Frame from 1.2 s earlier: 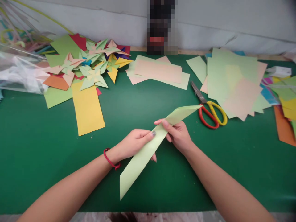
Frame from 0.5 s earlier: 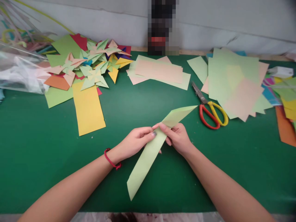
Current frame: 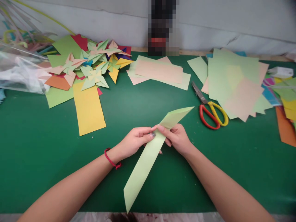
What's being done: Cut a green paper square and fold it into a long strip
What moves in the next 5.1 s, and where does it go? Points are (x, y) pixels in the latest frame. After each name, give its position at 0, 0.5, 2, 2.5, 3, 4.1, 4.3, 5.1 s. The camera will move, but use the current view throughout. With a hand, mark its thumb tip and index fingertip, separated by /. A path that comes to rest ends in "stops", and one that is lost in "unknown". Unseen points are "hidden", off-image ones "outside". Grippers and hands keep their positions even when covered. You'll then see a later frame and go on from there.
folded light green paper strip: (152, 150) (156, 150) (155, 145) (155, 145) (155, 141) (155, 137) (156, 137) (154, 139)
left hand: (157, 135)/(165, 135) (157, 134)/(153, 140) (153, 131)/(151, 134) (154, 131)/(150, 135) (153, 128)/(150, 130) (154, 132)/(148, 137) (154, 133)/(148, 138) (153, 129)/(148, 132)
right hand: (158, 127)/(159, 140) (157, 129)/(154, 138) (157, 129)/(152, 130) (158, 127)/(155, 134) (156, 129)/(150, 128) (157, 126)/(157, 133) (156, 127)/(158, 134) (156, 129)/(154, 130)

